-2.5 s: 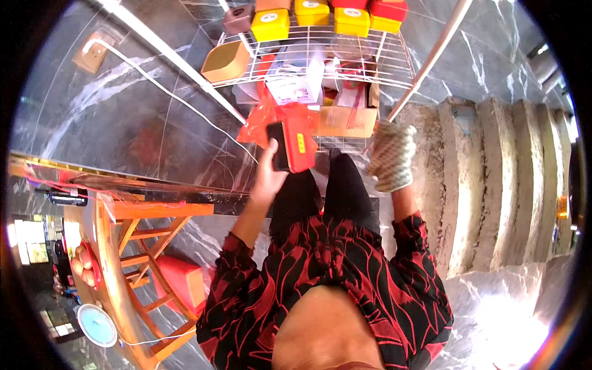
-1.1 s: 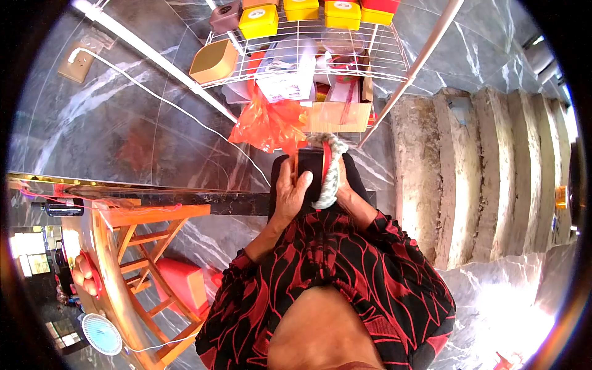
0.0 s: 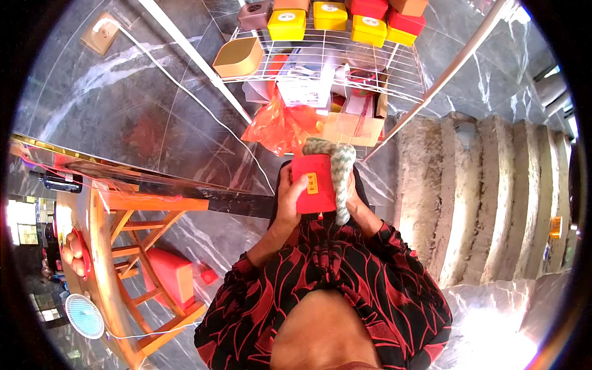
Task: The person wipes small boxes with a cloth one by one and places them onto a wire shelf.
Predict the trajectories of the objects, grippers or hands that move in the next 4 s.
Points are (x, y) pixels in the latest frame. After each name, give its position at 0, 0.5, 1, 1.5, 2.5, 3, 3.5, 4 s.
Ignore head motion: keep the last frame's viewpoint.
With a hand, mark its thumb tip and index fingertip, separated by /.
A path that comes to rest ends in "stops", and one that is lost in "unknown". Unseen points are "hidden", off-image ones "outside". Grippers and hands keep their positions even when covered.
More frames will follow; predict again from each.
red and black tin box: (314, 183) (293, 163) (315, 185) (334, 184) (342, 185) (312, 155) (342, 188) (308, 174)
grey-green patterned cloth: (340, 170) (320, 159) (345, 166) (354, 185) (363, 184) (337, 164) (347, 155) (331, 205)
left hand: (304, 178)/(303, 164) (283, 157)/(281, 141) (305, 180)/(302, 154) (327, 181)/(311, 159) (345, 204)/(328, 164) (315, 167)/(297, 139) (344, 207)/(324, 162) (306, 187)/(288, 154)
right hand: (338, 160)/(334, 150) (310, 168)/(307, 141) (343, 146)/(324, 144) (357, 164)/(346, 162) (358, 160)/(341, 158) (337, 160)/(330, 152) (363, 145)/(335, 143) (331, 176)/(316, 176)

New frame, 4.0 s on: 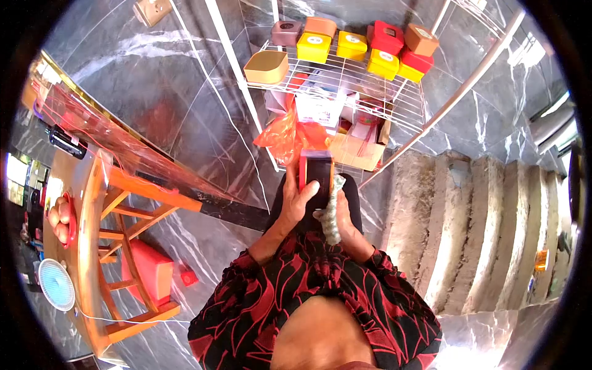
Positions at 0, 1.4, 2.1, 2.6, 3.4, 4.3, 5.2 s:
red and black tin box: (317, 177) (329, 173) (315, 153) (341, 173) (317, 157) (340, 175) (287, 36)
grey-green patterned cloth: (332, 210) (352, 155) (337, 147) (361, 169) (338, 193) (361, 177) (361, 95)
left hand: (317, 184)/(304, 155) (323, 165)/(326, 148) (311, 152)/(320, 141) (339, 179)/(325, 142) (310, 152)/(307, 137) (336, 179)/(324, 147) (291, 33)/(272, 12)
right hand: (336, 183)/(321, 183) (352, 159)/(347, 144) (330, 167)/(332, 131) (353, 147)/(339, 138) (336, 163)/(324, 160) (356, 155)/(347, 149) (365, 82)/(368, 89)

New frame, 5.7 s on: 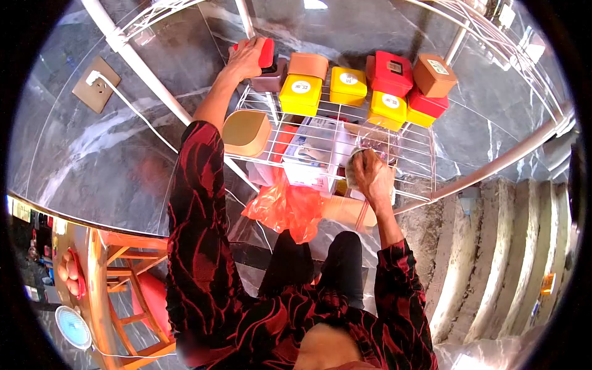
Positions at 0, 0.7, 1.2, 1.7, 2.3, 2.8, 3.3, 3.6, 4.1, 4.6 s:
grey-green patterned cloth: (354, 169) (353, 167) (353, 167) (356, 166) (359, 175) (365, 209) (339, 272) (307, 298) (328, 288) (292, 304)
tan tin box with gold base: (308, 66) (308, 66) (316, 65) (322, 70) (331, 134) (267, 262) (282, 281) (280, 287) (295, 294) (278, 294)
left hand: (256, 67)/(263, 38) (277, 55)/(276, 34) (323, 77)/(306, 54) (326, 82)/(316, 54) (332, 161)/(302, 111) (233, 276)/(247, 232) (244, 285)/(265, 247) (252, 275)/(274, 249) (273, 286)/(298, 269) (262, 280)/(283, 261)
right hand: (359, 156)/(366, 161) (358, 156)/(366, 160) (359, 158)/(366, 160) (360, 158)/(367, 161) (365, 162)/(371, 165) (392, 191)/(381, 187) (322, 263)/(330, 243) (292, 288)/(296, 247) (332, 256)/(311, 255) (290, 304)/(295, 262)

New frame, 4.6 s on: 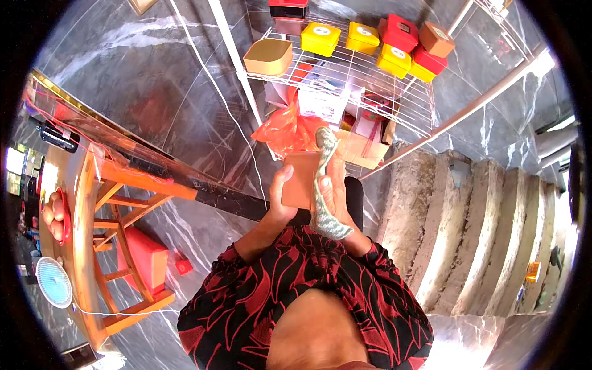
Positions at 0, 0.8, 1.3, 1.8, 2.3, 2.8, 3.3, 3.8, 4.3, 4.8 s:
grey-green patterned cloth: (321, 186) (333, 186) (324, 185) (341, 178) (331, 188) (307, 162) (316, 161) (348, 176) (330, 170) (351, 185)
tan tin box with gold base: (302, 180) (309, 187) (309, 195) (317, 188) (312, 169) (289, 160) (301, 168) (317, 181) (307, 167) (325, 190)
left hand: (286, 168)/(306, 154) (296, 172)/(315, 160) (299, 174)/(318, 164) (303, 181)/(313, 147) (302, 173)/(299, 139) (285, 157)/(285, 132) (306, 186)/(286, 135) (302, 178)/(301, 152) (294, 163)/(299, 145) (317, 185)/(320, 158)
right hand: (322, 178)/(325, 142) (342, 148)/(320, 155) (329, 167)/(313, 161) (351, 155)/(324, 148) (347, 167)/(331, 143) (316, 202)/(311, 156) (324, 165)/(322, 133) (355, 152)/(337, 142) (325, 192)/(346, 145) (362, 184)/(337, 147)

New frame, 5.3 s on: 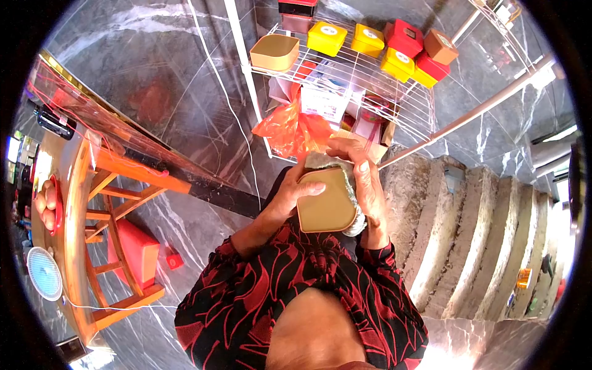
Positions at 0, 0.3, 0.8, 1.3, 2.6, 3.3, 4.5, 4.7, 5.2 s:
grey-green patterned cloth: (352, 188) (332, 175) (316, 160) (357, 187) (356, 176) (354, 178) (322, 171) (324, 168) (338, 179)
tan tin box with gold base: (327, 199) (312, 178) (298, 158) (328, 185) (325, 171) (321, 178) (310, 159) (314, 150) (316, 176)
left hand: (323, 186)/(329, 160) (303, 165)/(307, 144) (283, 148)/(302, 139) (316, 175)/(322, 154) (310, 164)/(311, 150) (316, 184)/(312, 141) (307, 165)/(325, 154) (312, 190)/(313, 154) (306, 171)/(325, 166)
right hand: (361, 164)/(330, 149) (338, 182)/(335, 139) (317, 188)/(329, 153) (368, 161)/(341, 144) (374, 161)/(354, 148) (362, 172)/(348, 151) (325, 183)/(345, 140) (326, 178)/(346, 133) (350, 140)/(337, 144)

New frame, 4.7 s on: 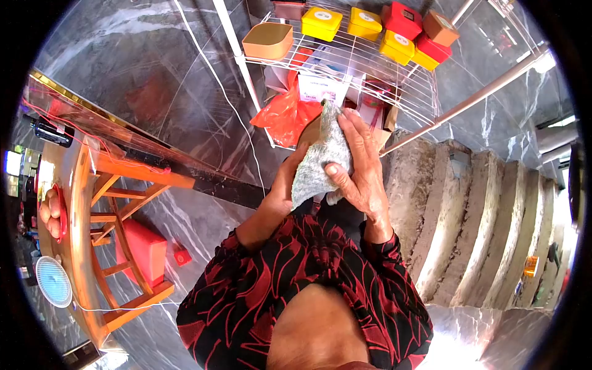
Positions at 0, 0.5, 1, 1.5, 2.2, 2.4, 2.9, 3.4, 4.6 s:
grey-green patterned cloth: (322, 157) (339, 168) (308, 145) (343, 162) (328, 171) (342, 175) (351, 175) (344, 174) (342, 166)
tan tin box with gold base: (311, 139) (316, 166) (290, 158) (318, 157) (313, 151) (317, 165) (332, 195) (324, 173) (326, 178)
left hand: (312, 181)/(311, 143) (305, 160)/(325, 155) (290, 145)/(314, 132) (312, 164)/(323, 146) (315, 160)/(325, 140) (323, 178)/(324, 146) (334, 200)/(335, 158) (327, 182)/(315, 140) (315, 168)/(321, 137)
right hand: (325, 168)/(344, 119) (349, 127)/(336, 131) (305, 157)/(330, 118) (360, 132)/(353, 135) (344, 149)/(345, 124) (357, 141)/(338, 132) (359, 136)/(338, 148) (353, 146)/(346, 140) (366, 132)/(347, 113)

